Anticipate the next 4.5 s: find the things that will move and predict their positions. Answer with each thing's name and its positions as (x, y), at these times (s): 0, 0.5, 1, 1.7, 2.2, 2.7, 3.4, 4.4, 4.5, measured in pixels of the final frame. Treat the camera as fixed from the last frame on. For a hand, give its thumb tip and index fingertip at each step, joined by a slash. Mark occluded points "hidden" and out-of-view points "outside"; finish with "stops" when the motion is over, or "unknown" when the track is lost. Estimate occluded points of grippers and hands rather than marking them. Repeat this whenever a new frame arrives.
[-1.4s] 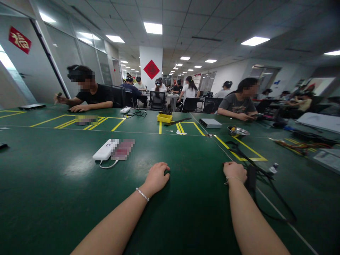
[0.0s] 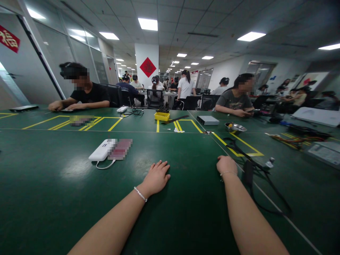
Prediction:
small orange-red plastic piece: (223, 161) (223, 161) (223, 161) (196, 162) (176, 162) (171, 161) (174, 161) (171, 161) (171, 162)
small dark red and metal component: (218, 157) (215, 153) hidden hidden (164, 161) (167, 161) stops
right hand: (221, 162)/(217, 159) (214, 155)/(213, 153) (169, 171)/(163, 165) (216, 161)/(213, 160) (177, 160)/(177, 159) (174, 163)/(173, 159) (176, 159)/(176, 158) (174, 160)/(172, 160) (174, 162)/(172, 159)

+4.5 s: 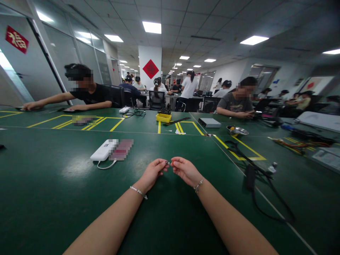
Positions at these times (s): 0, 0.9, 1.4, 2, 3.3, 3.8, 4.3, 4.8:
left hand: (166, 163)/(167, 164) (165, 162)/(167, 164) (168, 167)/(165, 164) (169, 168)/(167, 164) (167, 163)/(168, 164) (169, 167)/(167, 165) (169, 170)/(167, 166) (170, 170)/(166, 165)

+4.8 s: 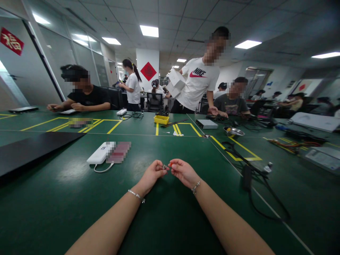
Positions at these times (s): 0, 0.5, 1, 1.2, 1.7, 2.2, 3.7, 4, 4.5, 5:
left hand: (167, 172)/(163, 168) (166, 167)/(168, 167) (163, 164)/(168, 168) (163, 164)/(168, 169) (166, 166)/(168, 170) (168, 171)/(165, 168) (167, 171)/(166, 169) (168, 173)/(165, 170) (168, 174)/(166, 169) (167, 169)/(170, 167)
right hand: (173, 166)/(172, 163) (173, 164)/(171, 162) (176, 159)/(172, 165) (176, 159)/(172, 164) (173, 166)/(172, 163) (175, 162)/(172, 164) (175, 162)/(172, 163) (172, 168)/(172, 164) stops

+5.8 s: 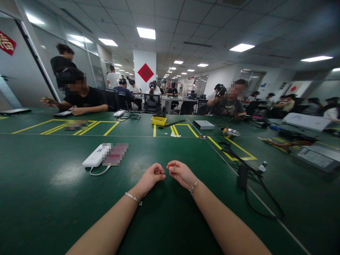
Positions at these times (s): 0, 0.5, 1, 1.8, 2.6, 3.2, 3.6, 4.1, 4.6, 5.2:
left hand: (166, 177)/(163, 172) (166, 174)/(165, 171) (164, 169)/(167, 169) (167, 176)/(165, 172) (164, 168)/(167, 170) (166, 177)/(164, 173) (164, 168)/(164, 170) (165, 170)/(162, 171) (164, 169)/(164, 168) (168, 176)/(163, 173)
right hand: (169, 169)/(170, 166) (171, 164)/(170, 166) (170, 168)/(170, 165) (170, 167)/(170, 166) (171, 165)/(170, 164) (173, 161)/(172, 165) (171, 165)/(170, 164) stops

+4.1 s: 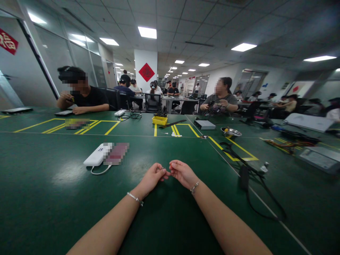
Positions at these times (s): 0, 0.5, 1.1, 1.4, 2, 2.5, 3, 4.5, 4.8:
small orange-red plastic piece: (171, 166) (171, 167) (171, 167) (169, 168) (165, 169) (164, 170) (164, 170) hidden hidden
right hand: (172, 165)/(171, 164) (173, 165)/(172, 164) (173, 164)/(172, 165) (170, 168)/(170, 165) (166, 170)/(165, 167) (167, 170)/(164, 171) (167, 172)/(163, 170) (165, 177)/(168, 175) (165, 177)/(168, 175)

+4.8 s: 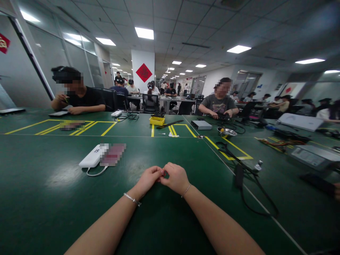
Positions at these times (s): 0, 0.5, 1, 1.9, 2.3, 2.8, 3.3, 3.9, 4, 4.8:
small orange-red plastic piece: hidden (161, 170) (161, 169) hidden hidden hidden hidden (217, 164) (217, 164) hidden
small dark red and metal component: hidden (164, 171) (163, 172) (162, 173) hidden hidden hidden (216, 165) (216, 165) hidden
left hand: (164, 171)/(164, 175) (160, 168)/(164, 169) (161, 168)/(164, 171) (163, 170)/(163, 174) (161, 168)/(163, 168) (163, 181)/(165, 175) (162, 180)/(164, 173) (159, 177)/(159, 168) stops
right hand: (161, 176)/(165, 175) (160, 175)/(159, 166) (160, 176)/(160, 168) (162, 175)/(165, 174) (166, 169)/(168, 168) (210, 161)/(214, 164) (215, 163)/(220, 162) (168, 178)/(162, 169) (181, 169)/(175, 162) (212, 163)/(211, 163)

